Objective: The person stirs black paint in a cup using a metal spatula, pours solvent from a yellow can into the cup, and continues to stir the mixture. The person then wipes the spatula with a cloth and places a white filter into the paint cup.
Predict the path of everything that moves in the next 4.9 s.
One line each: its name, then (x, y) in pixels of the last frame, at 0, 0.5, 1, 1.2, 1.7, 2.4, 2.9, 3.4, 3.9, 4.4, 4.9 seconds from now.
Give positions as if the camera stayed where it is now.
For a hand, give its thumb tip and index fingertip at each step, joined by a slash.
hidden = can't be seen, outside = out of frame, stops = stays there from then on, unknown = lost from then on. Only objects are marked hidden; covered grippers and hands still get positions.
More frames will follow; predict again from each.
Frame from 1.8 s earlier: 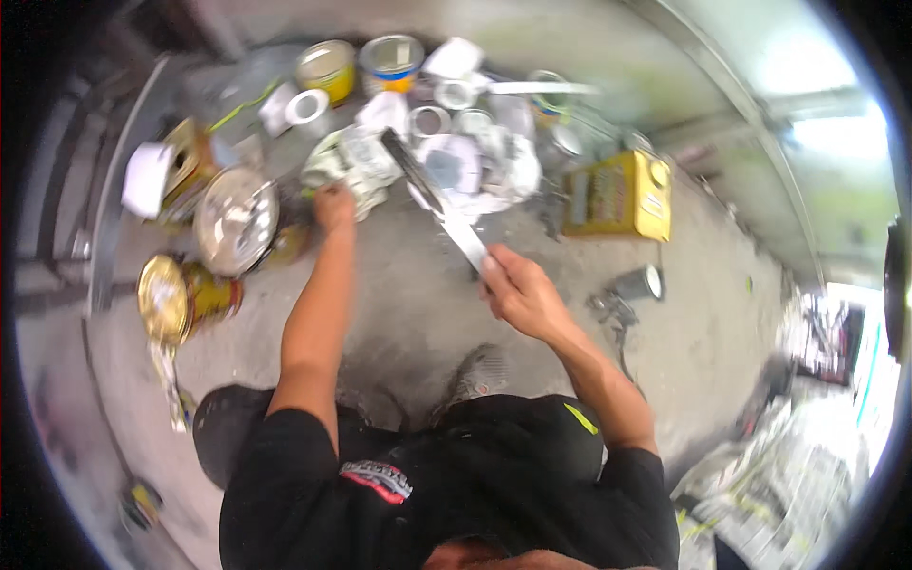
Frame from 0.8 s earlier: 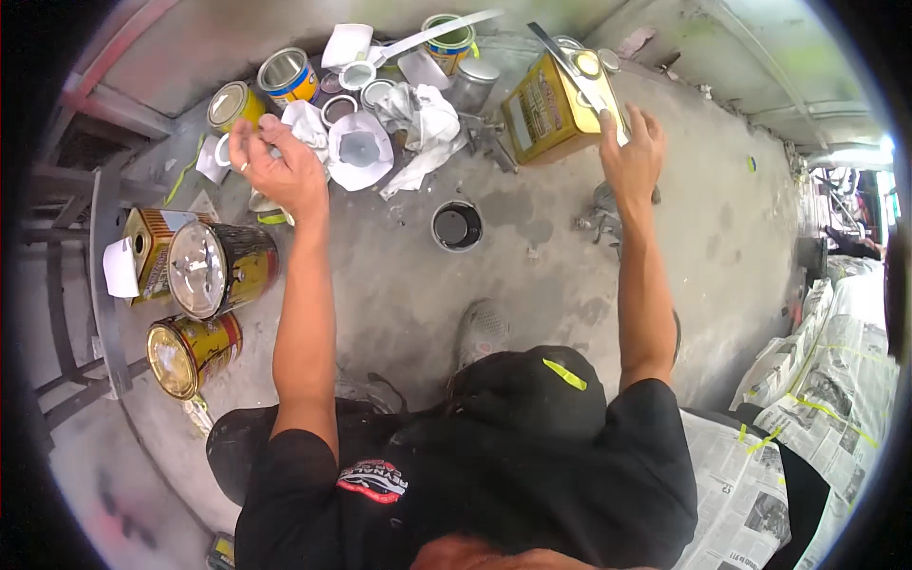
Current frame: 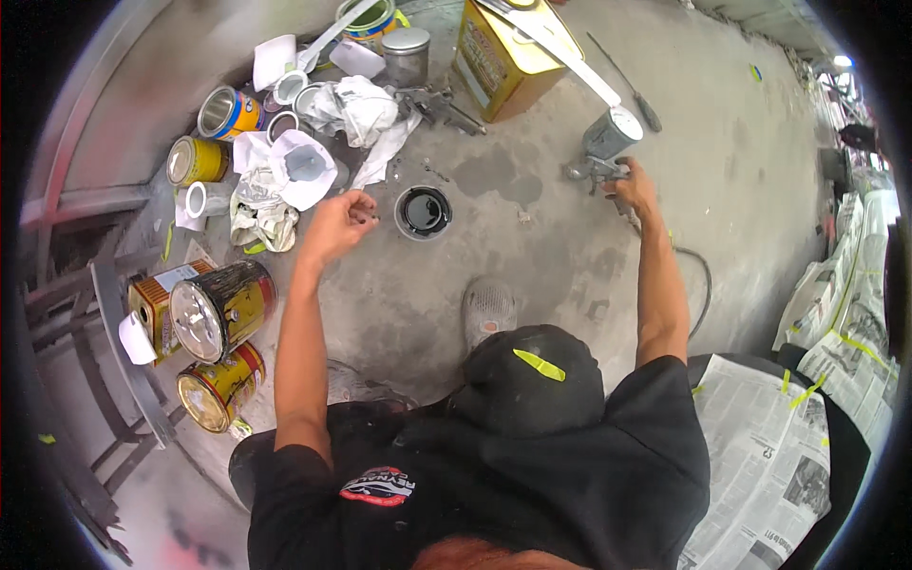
clear plastic cup of black paint: (423, 212) (423, 197) (413, 181) stops
spray gun with metal cup and hose: (604, 145) (506, 259) (424, 294) (381, 306) (259, 326) (245, 346) (242, 360) (249, 352) (246, 335) (259, 270) hidden
round spray gun lid: (624, 123) (512, 225) (417, 263) (371, 271) (261, 296) (174, 321) (192, 307) (196, 325) stops
white paper cone filter: (137, 338) (137, 338) (137, 338) (137, 338) (137, 338) (137, 338) (137, 338) (136, 345) (118, 269) (273, 307) (302, 297)
left hand: (379, 226)/(370, 201) (445, 207)/(413, 176) (396, 222)/(364, 188) (336, 262)/(330, 249) (307, 305)/(250, 258) (300, 341)/(244, 297) (300, 351)/(237, 309) (304, 345)/(245, 307) (301, 337)/(249, 291) (345, 295)/(257, 239) (373, 317)/(347, 247)
right hand: (611, 181)/(621, 160) (526, 285)/(523, 263) (454, 313)/(443, 297) (416, 323)/(406, 308) (340, 340)/(316, 302) (166, 272)/(186, 269) (185, 292)/(185, 276) (158, 348)/(151, 359) (139, 286)/(132, 271) (309, 303)/(313, 269) (330, 329)/(312, 274)

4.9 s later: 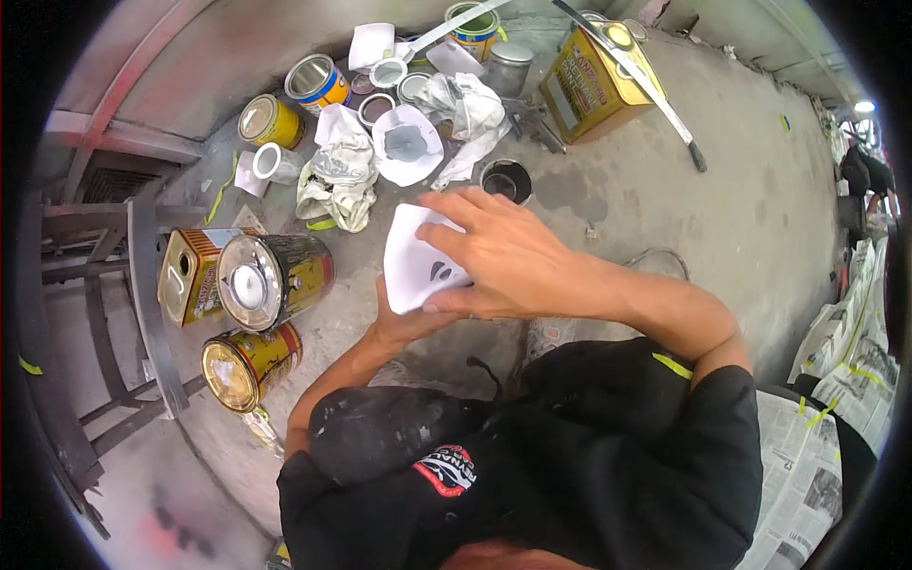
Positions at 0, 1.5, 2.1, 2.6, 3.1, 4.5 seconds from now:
clear plastic cup of black paint: (504, 180) (504, 180) (504, 180) (509, 185) (522, 174) (547, 162)
white paper cone filter: (425, 259) (437, 288) (426, 280) (425, 279) (427, 279) (422, 267)
left hand: (472, 300)/(447, 231) (399, 279)/(410, 250) (429, 291)/(392, 250) (431, 298)/(392, 250) (430, 293)/(393, 248) (437, 293)/(385, 247)
right hand: (442, 298)/(434, 240) (442, 288)/(428, 231) (511, 234)/(529, 246) (528, 192)/(528, 205) (519, 205)/(555, 166) (558, 216)/(554, 43)

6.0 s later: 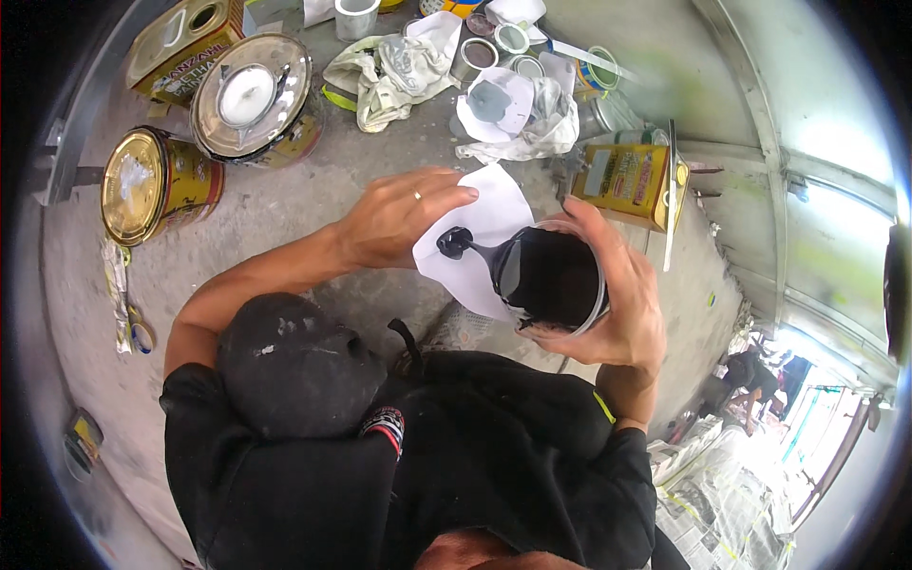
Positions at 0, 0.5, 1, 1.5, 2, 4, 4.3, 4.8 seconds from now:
right hand: (535, 321)/(563, 197) (543, 323)/(573, 191) (539, 328)/(577, 197) (541, 331)/(583, 189) (544, 329)/(585, 194) (554, 334)/(568, 192) (538, 329)/(564, 181) (544, 323)/(547, 189)

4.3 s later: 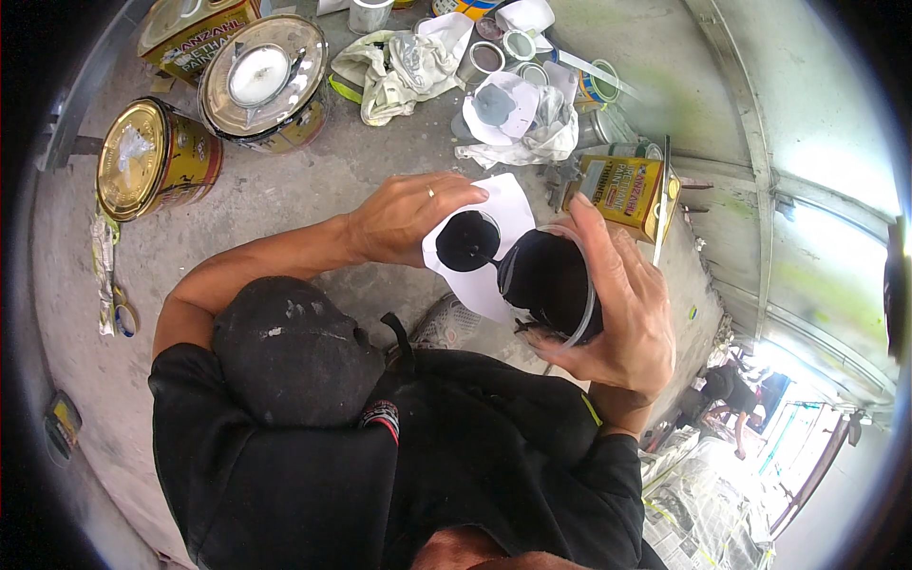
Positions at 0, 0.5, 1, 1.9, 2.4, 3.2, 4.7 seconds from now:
clear plastic cup of black paint: (547, 282) (538, 276) (526, 278) (527, 276) (520, 274) (516, 269) (481, 130)
white paper cone filter: (476, 242) (474, 242) (474, 246) (475, 245) (472, 245) (470, 244) (378, 261)
left hand: (461, 250)/(482, 190) (460, 250)/(480, 191) (461, 250)/(483, 196) (462, 251)/(484, 195) (461, 251)/(483, 196) (460, 249)/(481, 193) (356, 263)/(360, 209)
right hand: (536, 326)/(575, 185) (541, 321)/(556, 191) (537, 322)/(528, 197) (547, 309)/(525, 204) (539, 298)/(515, 207) (535, 283)/(510, 199) (464, 162)/(514, 103)

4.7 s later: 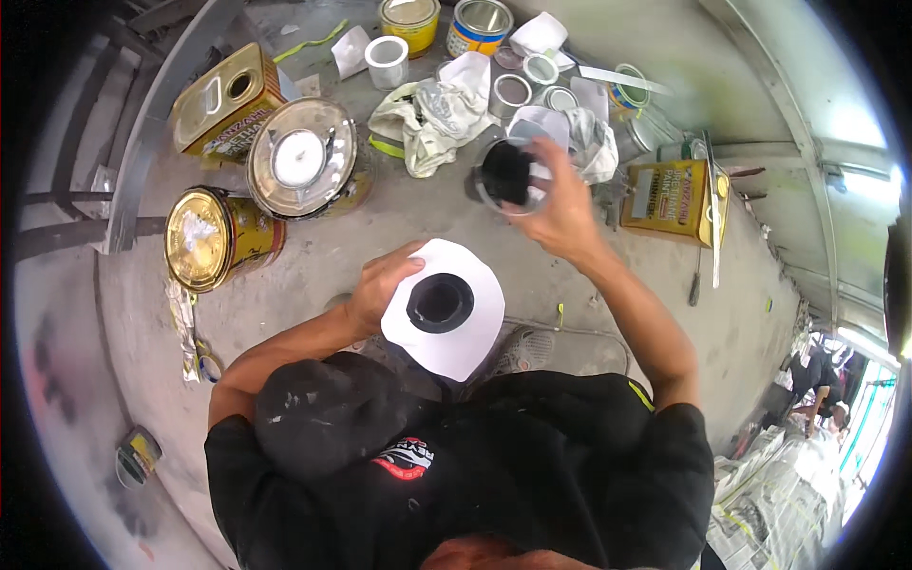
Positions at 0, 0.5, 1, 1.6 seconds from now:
clear plastic cup of black paint: (510, 175) (407, 194) stops
white paper cone filter: (443, 306) (422, 299) (439, 303) (462, 265)
left hand: (423, 310)/(419, 261) (383, 248)/(422, 243) (420, 297)/(416, 258) (467, 251)/(475, 231)
right hand: (505, 204)/(538, 137) (416, 222)/(426, 162) (449, 226)/(463, 171) (503, 257)/(500, 254)

